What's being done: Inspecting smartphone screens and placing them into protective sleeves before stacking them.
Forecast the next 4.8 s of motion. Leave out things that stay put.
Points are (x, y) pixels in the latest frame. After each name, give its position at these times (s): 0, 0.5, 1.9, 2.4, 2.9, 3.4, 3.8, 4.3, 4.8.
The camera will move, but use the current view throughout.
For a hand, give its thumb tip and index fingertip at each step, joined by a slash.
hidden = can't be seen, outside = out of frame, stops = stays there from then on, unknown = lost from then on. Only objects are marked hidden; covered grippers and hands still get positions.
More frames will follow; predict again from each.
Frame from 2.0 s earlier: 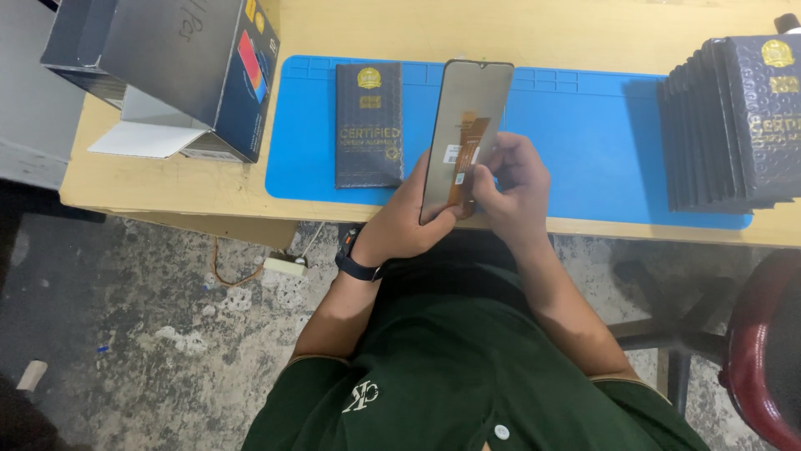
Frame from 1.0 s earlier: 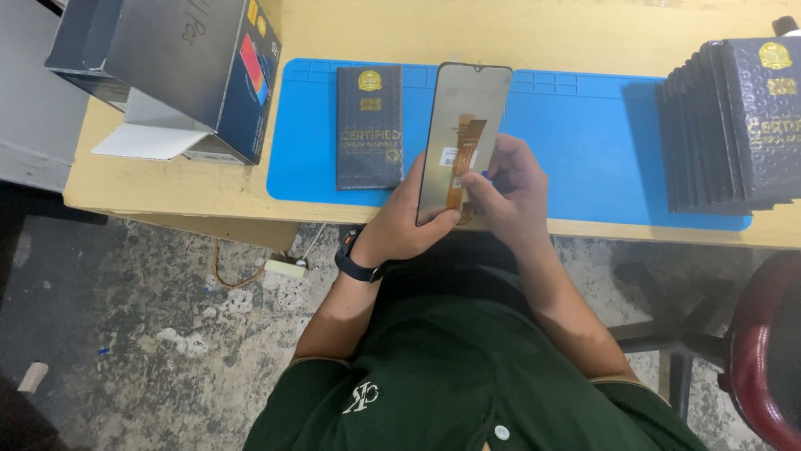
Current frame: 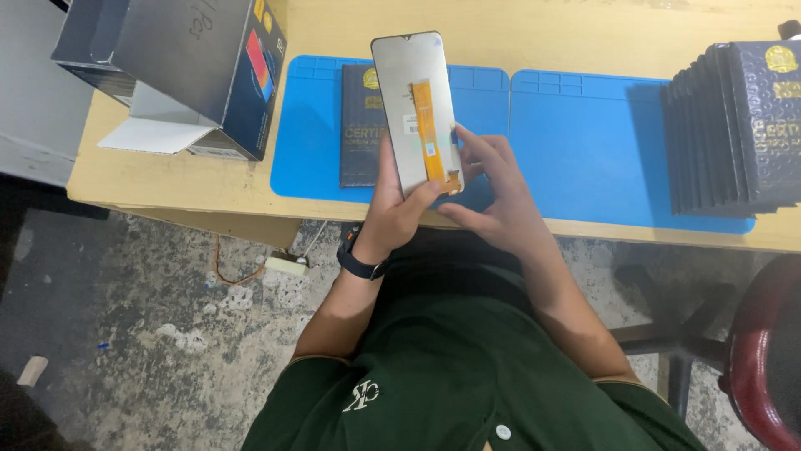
smartphone screen: (418, 115) (415, 111) (595, 143) (596, 144) (591, 148) (592, 146) (592, 147) (598, 148) (568, 161)
dark protective sleeve: (364, 127) (364, 127) (388, 110) (413, 181) (414, 197) (412, 195) (411, 194) (414, 193) (406, 193)
left hand: (442, 182)/(412, 110) (433, 178)/(410, 111) (380, 169)/(399, 122) (376, 154)/(415, 142) (439, 214)/(446, 204) (433, 215)/(464, 201) (446, 221)/(491, 205) (488, 221)/(488, 146) (495, 239)/(477, 153)
right hand: (436, 206)/(458, 127) (454, 189)/(460, 127) (591, 163)/(596, 131) (587, 167)/(592, 139) (583, 172)/(587, 143) (584, 172)/(585, 142) (582, 172)/(584, 137) (593, 171)/(600, 135) (559, 186)/(574, 154)

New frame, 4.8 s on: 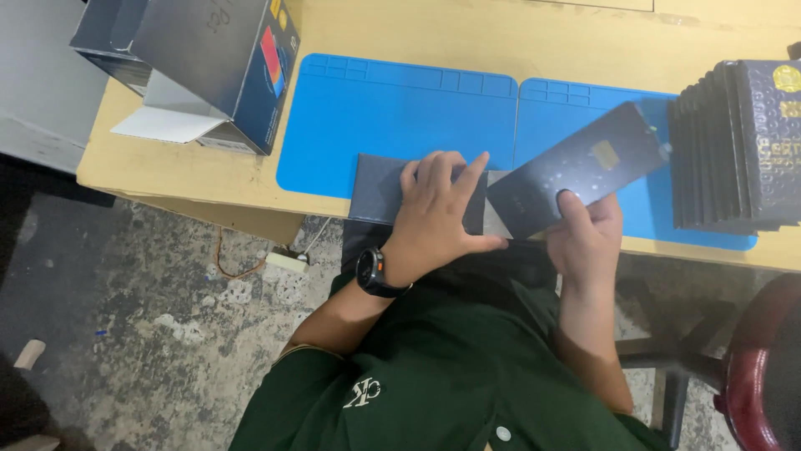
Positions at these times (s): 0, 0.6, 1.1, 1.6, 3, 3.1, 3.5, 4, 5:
smartphone screen: (577, 170) (573, 171) (598, 171) (584, 180) hidden hidden hidden hidden hidden
dark protective sleeve: (416, 193) (416, 193) (444, 200) (453, 198) (457, 191) (459, 191) (463, 188) (477, 227) (457, 237)
left hand: (501, 243)/(487, 158) (456, 239)/(472, 159) (497, 235)/(508, 151) (507, 235)/(524, 152) (503, 228)/(524, 151) (505, 227)/(525, 149) (506, 222)/(526, 139) (478, 200)/(487, 134) (471, 194)/(481, 195)
right hand: (567, 194)/(583, 163) (564, 194)/(572, 162) (577, 196)/(593, 167) (576, 204)/(570, 180) (526, 216)/(522, 193) (522, 217)/(518, 193) (524, 211)/(531, 177) (540, 196)/(557, 157) (506, 216)/(524, 184)

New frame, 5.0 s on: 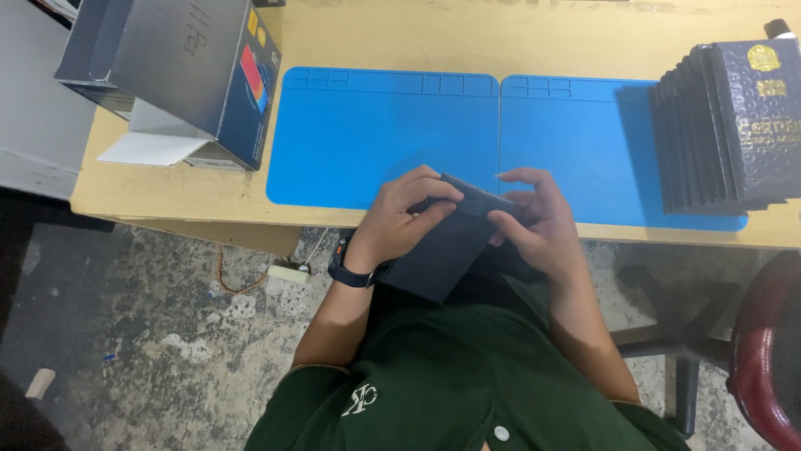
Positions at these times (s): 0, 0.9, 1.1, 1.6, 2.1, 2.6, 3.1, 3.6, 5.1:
dark protective sleeve: (446, 239) (583, 226) (656, 207) outside (794, 95) (778, 99) (749, 104) (479, 157) (470, 165)
stack of dark sleeves: (728, 128) (728, 128) (728, 128) (728, 128) (728, 128) (725, 118) (732, 84) (473, 105) (464, 105)
left hand: (455, 197)/(465, 196) (562, 187)/(586, 172) (635, 207)/(662, 168) outside (773, 151)/(716, 90) (780, 151)/(702, 111) (680, 170)/(705, 42) (441, 179)/(417, 80) (482, 190)/(403, 85)
right hand: (493, 215)/(509, 182) (587, 275)/(551, 229) (660, 284)/(631, 217) (792, 132)/outside outside outside/(796, 152) (745, 159)/(754, 95) (492, 175)/(497, 113) (497, 177)/(533, 97)

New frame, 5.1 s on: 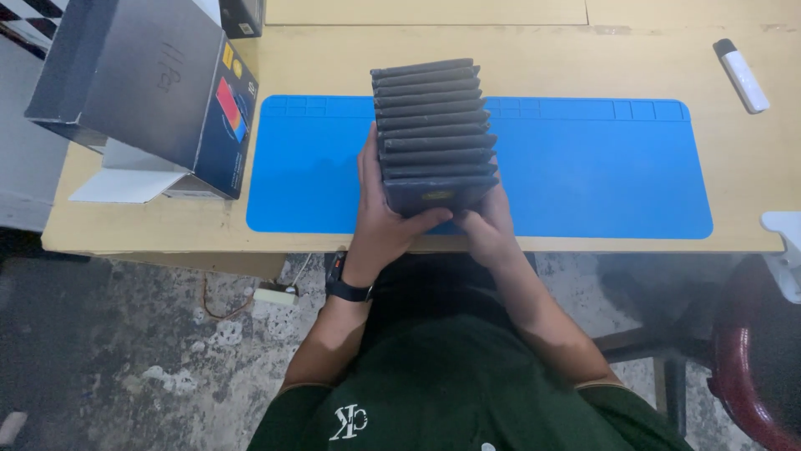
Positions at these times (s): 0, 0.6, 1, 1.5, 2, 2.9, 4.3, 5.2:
dark protective sleeve: (438, 197) (439, 200) (440, 206) (439, 209) (439, 210) (440, 210) (446, 193) (470, 180)
left hand: (451, 218)/(370, 123) (454, 220)/(372, 123) (454, 220)/(375, 123) (455, 222)/(374, 126) (454, 226)/(376, 126) (452, 225)/(376, 127) (400, 205)/(366, 124) (116, 201)/(72, 169)
right hand: (464, 207)/(492, 132) (486, 233)/(497, 165) (491, 239)/(491, 182) (508, 234)/(493, 188) (528, 180)/(509, 149) (502, 184)/(501, 99) (425, 224)/(424, 179) (448, 204)/(443, 156)

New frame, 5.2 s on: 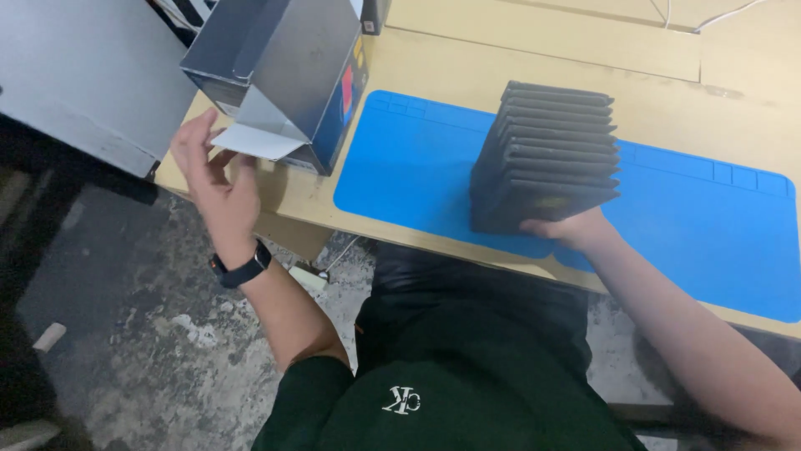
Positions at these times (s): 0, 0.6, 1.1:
dark protective sleeve: (548, 208) (633, 226) (796, 275)
stack of dark sleeves: (547, 158) (636, 181) (796, 230)
open dark cardboard box: (290, 78) (341, 83) (513, 123)
left hand: (239, 154)/(220, 118) (321, 82)/(323, 80) (620, 112)/(674, 98)
right hand: (521, 225)/(525, 179) (566, 222)/(570, 170) (708, 271)/(711, 211)

